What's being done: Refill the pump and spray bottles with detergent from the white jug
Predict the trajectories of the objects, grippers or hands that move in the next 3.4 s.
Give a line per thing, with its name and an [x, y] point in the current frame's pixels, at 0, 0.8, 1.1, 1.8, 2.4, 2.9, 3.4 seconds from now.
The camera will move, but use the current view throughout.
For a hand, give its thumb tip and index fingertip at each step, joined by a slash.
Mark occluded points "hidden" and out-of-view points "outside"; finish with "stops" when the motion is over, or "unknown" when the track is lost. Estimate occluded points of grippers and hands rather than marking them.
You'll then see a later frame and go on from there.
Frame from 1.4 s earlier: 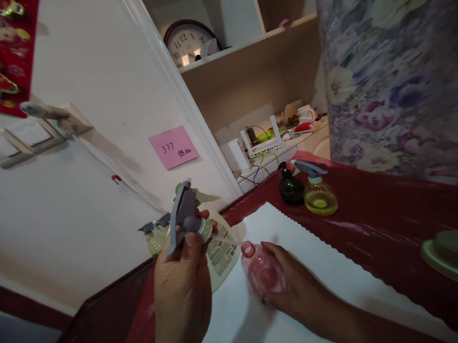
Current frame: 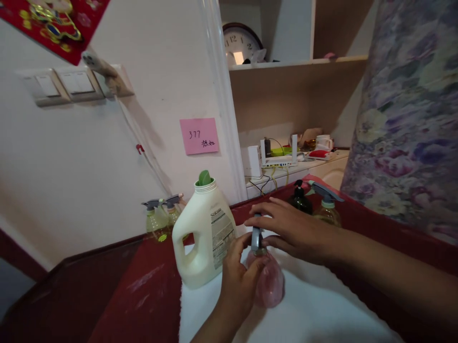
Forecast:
left hand: [264, 254]/[258, 236] [269, 261]/[261, 241] [269, 255]/[259, 246] [280, 267]/[258, 243] [279, 264]/[259, 240] [270, 260]/[267, 240] [268, 258]/[269, 247]
right hand: [263, 238]/[246, 227] [262, 243]/[261, 244] [260, 243]/[261, 246] [261, 243]/[259, 246] [261, 244]/[255, 244] [263, 244]/[260, 245] [292, 257]/[284, 248]

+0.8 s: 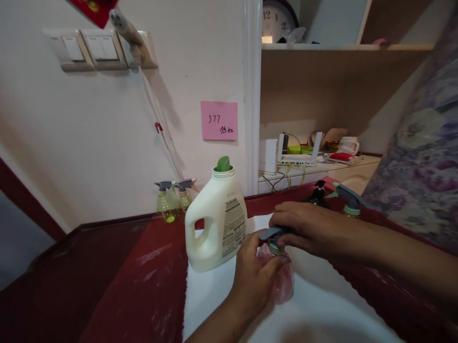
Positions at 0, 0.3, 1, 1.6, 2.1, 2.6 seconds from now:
left hand: [284, 257]/[276, 236] [285, 251]/[274, 241] [298, 265]/[273, 238] [299, 262]/[274, 235] [288, 256]/[284, 236] [286, 254]/[285, 243]
right hand: [278, 238]/[277, 239] [276, 238]/[276, 241] [277, 238]/[274, 240] [277, 238]/[269, 238] [279, 239]/[275, 240] [317, 257]/[309, 247]

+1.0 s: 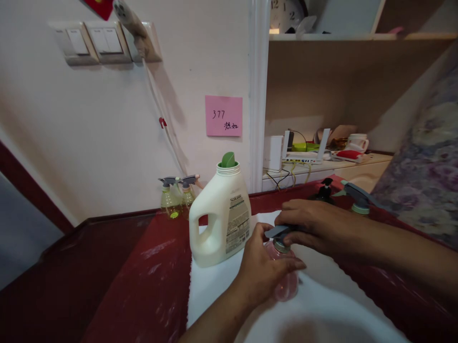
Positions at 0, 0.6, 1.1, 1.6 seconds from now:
left hand: [304, 262]/[278, 235] [306, 260]/[280, 232] [294, 254]/[290, 233] [292, 251]/[291, 241]
right hand: [283, 235]/[280, 237] [283, 236]/[275, 235] [285, 236]/[281, 237] [326, 255]/[318, 244]

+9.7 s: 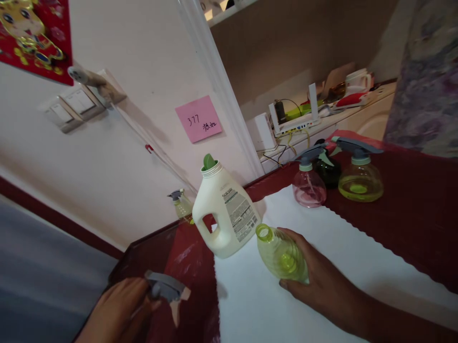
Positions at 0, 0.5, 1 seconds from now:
yellow-green spray bottle: [281, 255] [282, 247] [281, 245]
right hand: [286, 279]/[278, 231] [287, 268]/[276, 227] [286, 268]/[282, 222]

